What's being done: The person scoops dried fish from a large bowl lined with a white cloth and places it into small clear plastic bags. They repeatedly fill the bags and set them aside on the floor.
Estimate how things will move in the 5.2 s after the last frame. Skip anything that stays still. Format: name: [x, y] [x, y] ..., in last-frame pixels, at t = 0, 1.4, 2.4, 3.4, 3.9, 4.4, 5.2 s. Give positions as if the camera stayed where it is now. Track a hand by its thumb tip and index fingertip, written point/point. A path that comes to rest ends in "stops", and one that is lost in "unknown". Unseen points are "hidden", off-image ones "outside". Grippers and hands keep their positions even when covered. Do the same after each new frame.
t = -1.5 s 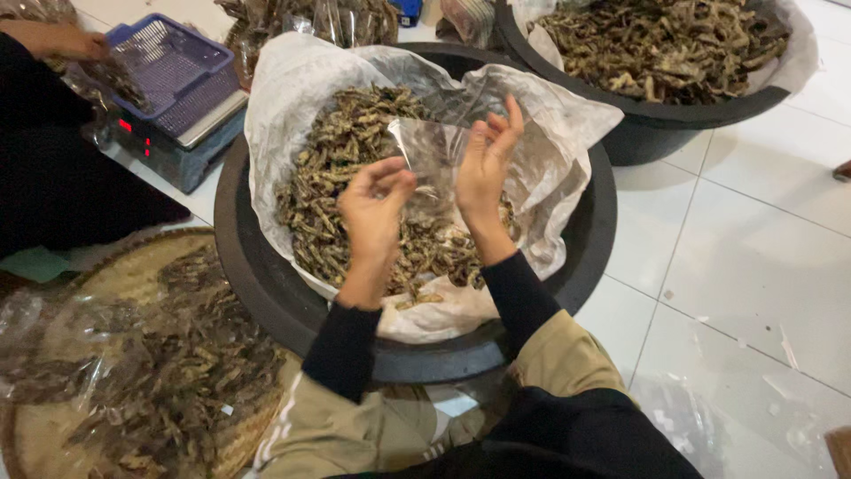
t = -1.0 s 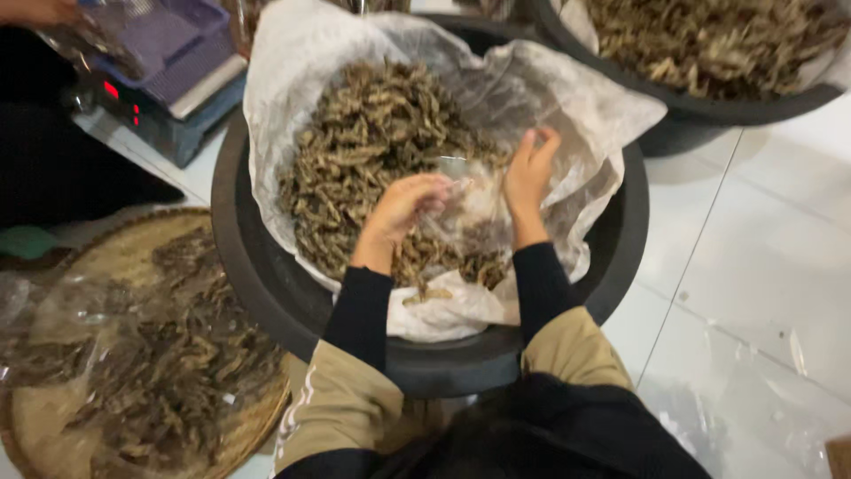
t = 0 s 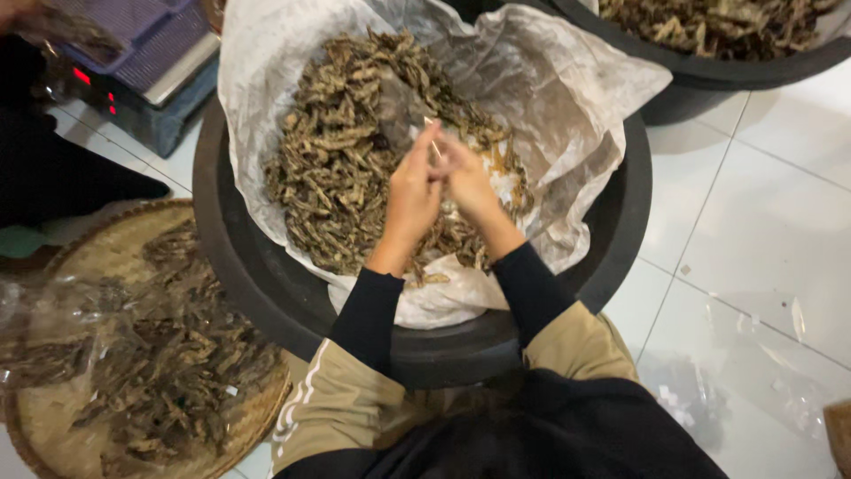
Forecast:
small clear plastic bag: [410, 122] [346, 169] [384, 161] [404, 159] [393, 150] [394, 151] [358, 164]
handful of dried fish: hidden [425, 192] [458, 88] [426, 115] [415, 89] [399, 67] hidden
left hand: [440, 178]/[436, 124] [275, 167]/[299, 172] [323, 178]/[354, 177] [359, 174]/[383, 165] [339, 173]/[361, 162] [335, 169]/[368, 152] [305, 193]/[334, 167]
right hand: [439, 158]/[434, 127] [424, 208]/[427, 196] [464, 105]/[460, 61] [426, 147]/[388, 89] [424, 101]/[402, 76] [392, 55]/[382, 29] [438, 213]/[465, 185]

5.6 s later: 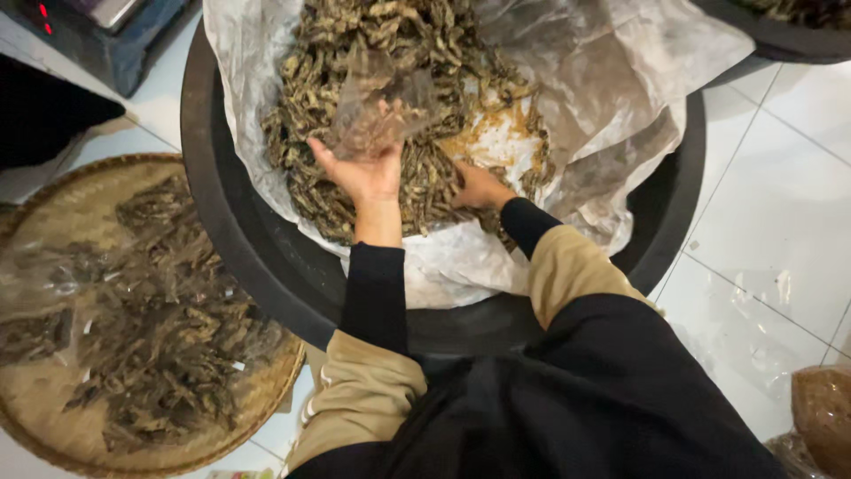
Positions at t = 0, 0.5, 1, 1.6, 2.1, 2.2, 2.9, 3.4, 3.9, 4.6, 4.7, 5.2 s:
small clear plastic bag: [380, 109] [413, 105] [427, 105] [414, 113] [395, 108] [396, 105] [382, 111] [377, 103] [367, 101] [370, 95] [364, 95] [44, 196]
handful of dried fish: [455, 186] [555, 34] [512, 33] [475, 75] [441, 91] [424, 116] hidden hidden hidden hidden hidden hidden
left hand: [308, 137]/[343, 101] [333, 128]/[378, 92] [346, 131]/[386, 100] [341, 125]/[396, 90] [352, 124]/[375, 98] [348, 112]/[375, 91] [325, 112]/[349, 79] [322, 111]/[358, 74] [333, 112]/[361, 78] [366, 100]/[400, 85] [359, 99]/[379, 85] [41, 240]/[73, 219]
right hand: [450, 203]/[455, 174] [553, 28]/[604, 4] [484, 66]/[544, 34] [468, 130]/[464, 83] [453, 138]/[455, 112] [451, 144]/[451, 119] [460, 146]/[456, 138] [438, 152]/[440, 128] [429, 158]/[415, 140] [430, 151]/[405, 135] [440, 147]/[414, 128] [731, 280]/[731, 269]

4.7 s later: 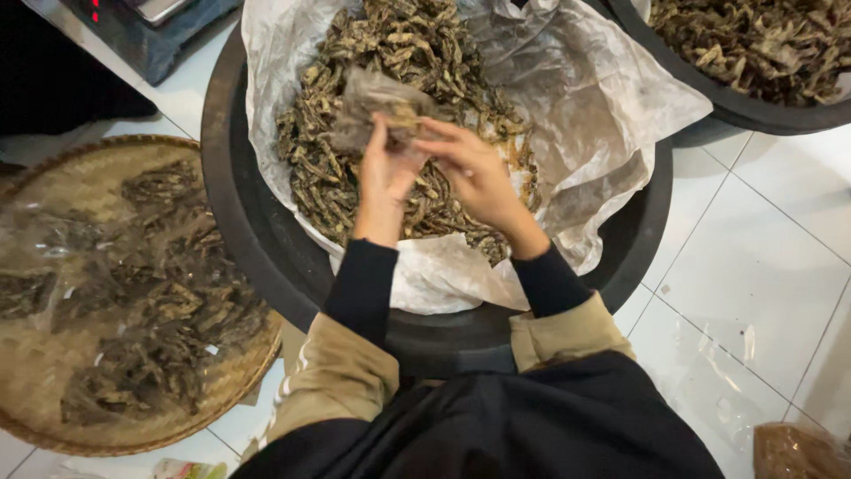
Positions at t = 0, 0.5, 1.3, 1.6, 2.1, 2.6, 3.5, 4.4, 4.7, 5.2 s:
small clear plastic bag: [383, 113] [80, 167] hidden hidden hidden hidden hidden hidden hidden hidden
small clear plastic bag: hidden hidden hidden hidden hidden [556, 390] [583, 365] [542, 239] [417, 335] [459, 330]
left hand: [377, 120]/[396, 112] [66, 205]/[98, 193] [415, 395]/[419, 383] [534, 397]/[516, 338] [563, 382]/[551, 333] [550, 397]/[546, 356] [549, 329]/[556, 297] [513, 266]/[491, 213] [481, 329]/[466, 275] [320, 343]/[418, 273]
right hand: [442, 158]/[422, 138] [689, 314]/[689, 304] [578, 337]/[598, 321] [591, 363]/[617, 353] [591, 372]/[617, 367] [628, 389]/[643, 377] [658, 402]/[716, 422] [596, 320]/[531, 311] [563, 343]/[529, 316] [543, 327]/[543, 338]

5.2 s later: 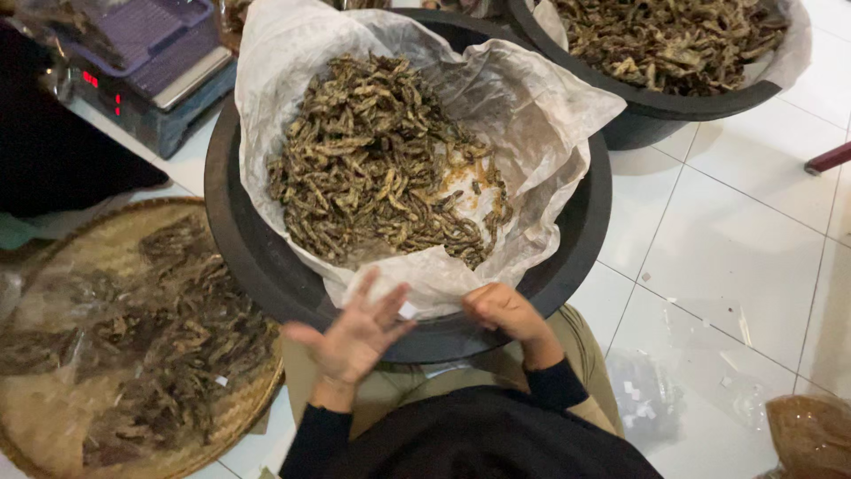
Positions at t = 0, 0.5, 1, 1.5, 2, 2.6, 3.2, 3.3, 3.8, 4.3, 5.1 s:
small clear plastic bag: [412, 319] [453, 308] [387, 253] [371, 188] [369, 168] [385, 173] [400, 169] [411, 160] [443, 207] [322, 174] [366, 175]
left hand: [288, 335]/[375, 277] [401, 331]/[398, 282] [364, 251]/[358, 226] [369, 185]/[358, 179] [381, 178]/[354, 173] [399, 188]/[363, 168] [412, 195]/[387, 150] [422, 204]/[408, 155] [417, 179]/[420, 173] [262, 166]/[249, 182] [310, 167]/[340, 177]
right hand: [484, 306]/[496, 325] [528, 274]/[541, 300] [553, 198]/[533, 220] [384, 224]/[375, 203] [400, 204]/[389, 192] [412, 201]/[409, 163] [413, 190]/[405, 164] [420, 176]/[411, 152] [399, 194]/[391, 168] [426, 196]/[433, 195] [377, 289]/[383, 238]

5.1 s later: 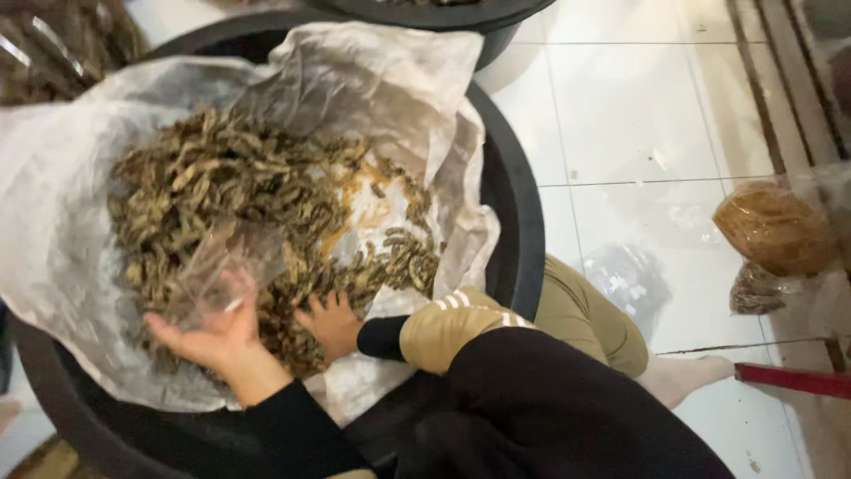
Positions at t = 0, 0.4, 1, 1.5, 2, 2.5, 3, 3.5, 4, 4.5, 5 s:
small clear plastic bag: [229, 269] [218, 282] [224, 263] [236, 247] [234, 250] [231, 237] [214, 256] [223, 256] [228, 286] [199, 288] [197, 278]
handful of dried fish: [316, 290] [299, 314] [277, 115] [223, 141] [193, 184] [224, 173] [212, 177] hidden hidden hidden hidden
handful of dried fish: hidden hidden hidden hidden hidden hidden hidden hidden [376, 273] [317, 238] [268, 265]
left hand: [149, 318]/[197, 289] [157, 330]/[213, 308] [170, 333]/[208, 298] [184, 312]/[242, 273] [179, 317]/[218, 276] [190, 323]/[235, 278] [175, 336]/[196, 276] [182, 328]/[195, 277] [173, 323]/[189, 274] [171, 330]/[188, 291] [178, 287]/[188, 264]
right hand: [329, 366]/[297, 311] [326, 339]/[297, 315] [253, 133]/[262, 101] [200, 170]/[182, 145] [175, 240]/[149, 182] [191, 200]/[195, 170] [173, 219]/[170, 195] [184, 271]/[153, 249] [373, 294]/[369, 253] [332, 236]/[319, 228] [283, 260]/[277, 259]

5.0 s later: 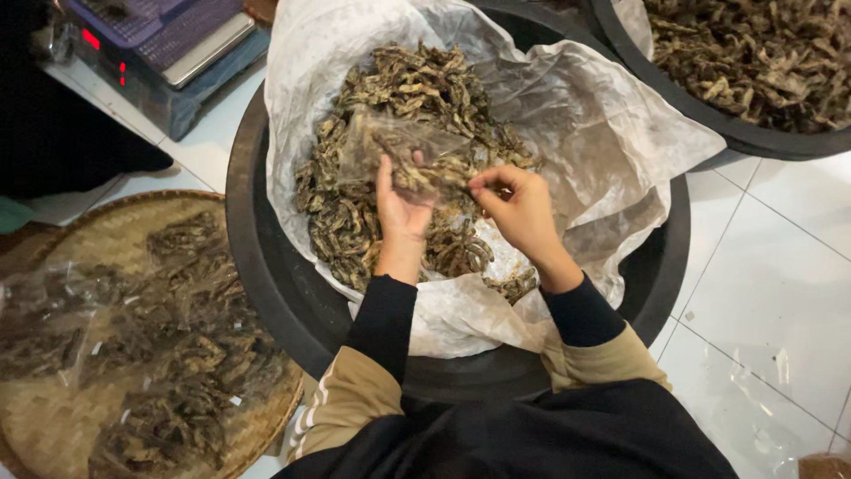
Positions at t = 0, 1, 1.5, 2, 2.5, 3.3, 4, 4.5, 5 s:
small clear plastic bag: [406, 160] [417, 166] [410, 157] [435, 154] [222, 147] hidden hidden hidden hidden
small clear plastic bag: hidden hidden hidden hidden hidden hidden hidden [591, 428] [604, 362]
left hand: [381, 158]/[397, 148] [378, 176]/[405, 159] [382, 167]/[406, 151] [415, 164]/[446, 153] [190, 160]/[200, 152] [409, 305]/[415, 282] [530, 376]/[539, 343] [588, 412]/[596, 365] [579, 344]/[551, 292]
right hand: [478, 188]/[474, 184] [486, 185]/[481, 175] [483, 185]/[477, 179] [479, 189]/[459, 166] [602, 217]/[618, 210] [715, 339]/[719, 334] [712, 377]/[715, 373] [728, 348]/[731, 340] [690, 370]/[682, 336]

